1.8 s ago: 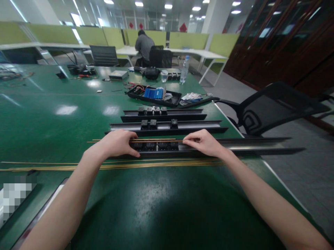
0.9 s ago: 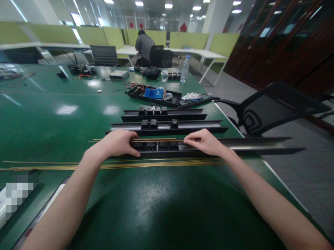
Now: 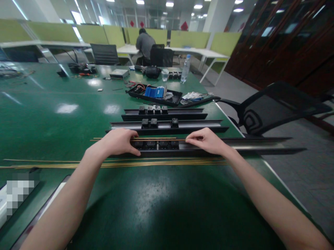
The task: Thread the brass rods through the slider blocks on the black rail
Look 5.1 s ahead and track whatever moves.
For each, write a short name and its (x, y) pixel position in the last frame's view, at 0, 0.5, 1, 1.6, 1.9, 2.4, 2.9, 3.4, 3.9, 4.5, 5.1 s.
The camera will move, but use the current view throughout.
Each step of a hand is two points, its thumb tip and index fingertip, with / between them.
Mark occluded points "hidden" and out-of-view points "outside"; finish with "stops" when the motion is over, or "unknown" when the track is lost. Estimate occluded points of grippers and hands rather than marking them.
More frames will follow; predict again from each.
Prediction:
thin brass rod: (149, 140) (150, 141) (150, 141) (151, 140) (152, 140) (153, 140) (153, 140) (154, 140) (155, 140) (157, 140) (158, 140)
right hand: (187, 141)/(187, 144) (188, 141)/(187, 144) (175, 138)/(182, 146) (179, 138)/(187, 147) (181, 139)/(190, 146) (181, 139)/(187, 147) (175, 139)/(183, 147) (177, 139)/(186, 147) (180, 140)/(190, 147) (183, 139)/(194, 147) (186, 140)/(196, 148)

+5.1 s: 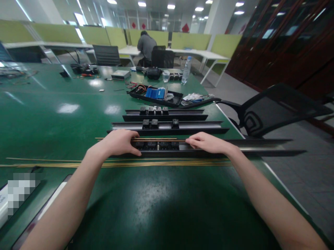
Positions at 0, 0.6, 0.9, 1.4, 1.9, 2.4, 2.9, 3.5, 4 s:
right hand: (186, 141)/(196, 149) (176, 140)/(183, 148) (177, 140)/(182, 149) (181, 141)/(190, 149) (184, 140)/(197, 146) (185, 140)/(195, 149) (177, 142)/(182, 149) (180, 141)/(186, 150) (181, 142)/(189, 150)

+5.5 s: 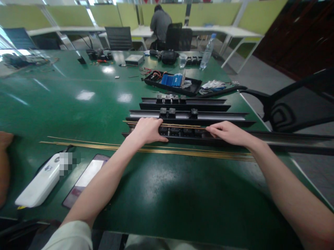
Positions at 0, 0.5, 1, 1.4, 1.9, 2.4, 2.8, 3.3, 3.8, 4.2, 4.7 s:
left hand: (168, 140)/(159, 127) (168, 140)/(159, 127) (165, 139)/(152, 128) (167, 140)/(154, 128) stops
right hand: (206, 129)/(217, 137) (207, 129)/(217, 137) (210, 128)/(221, 137) (201, 128)/(208, 136) (200, 128)/(207, 137) (202, 129)/(208, 137) (205, 129)/(211, 137) (208, 129)/(222, 137) (216, 130)/(226, 139) (220, 130)/(229, 139) (202, 129)/(207, 137)

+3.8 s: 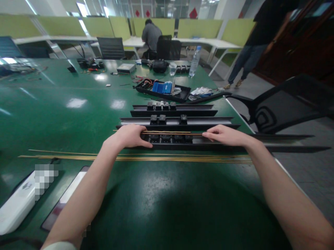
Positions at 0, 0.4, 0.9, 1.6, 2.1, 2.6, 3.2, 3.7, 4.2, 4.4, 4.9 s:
thin brass rod: (177, 134) (179, 134) (178, 133) (179, 134) (180, 134) (182, 134) stops
right hand: (202, 135)/(213, 143) (207, 135)/(215, 143) (190, 135)/(196, 142) (193, 135)/(197, 142) (195, 134)/(199, 143) (198, 134)/(204, 143) (206, 136)/(210, 143) (209, 137)/(217, 145) (207, 127)/(214, 135) (197, 128)/(203, 135) (190, 134)/(196, 142)

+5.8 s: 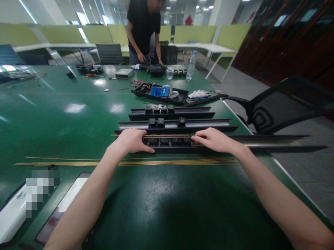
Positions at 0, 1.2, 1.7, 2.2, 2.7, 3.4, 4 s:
thin brass rod: (182, 137) (180, 137) (181, 136) (184, 136) (186, 136) (187, 137) (190, 136)
left hand: (156, 151)/(145, 140) (157, 152)/(149, 139) (162, 151)/(153, 137) (155, 148)/(150, 137) stops
right hand: (192, 137)/(199, 145) (192, 138)/(199, 145) (194, 138)/(201, 144) (199, 134)/(204, 143) (207, 137)/(212, 143) (213, 138)/(208, 139) (219, 138)/(214, 139)

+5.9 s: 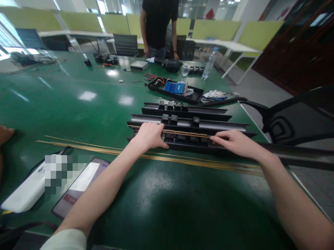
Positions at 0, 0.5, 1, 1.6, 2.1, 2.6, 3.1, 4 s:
right hand: (211, 139)/(213, 145) (211, 139)/(222, 147) (212, 139)/(223, 145) (216, 139)/(225, 145) (221, 139)/(230, 147) (223, 139)/(233, 146) (222, 138)/(236, 147) (222, 138)/(241, 145)

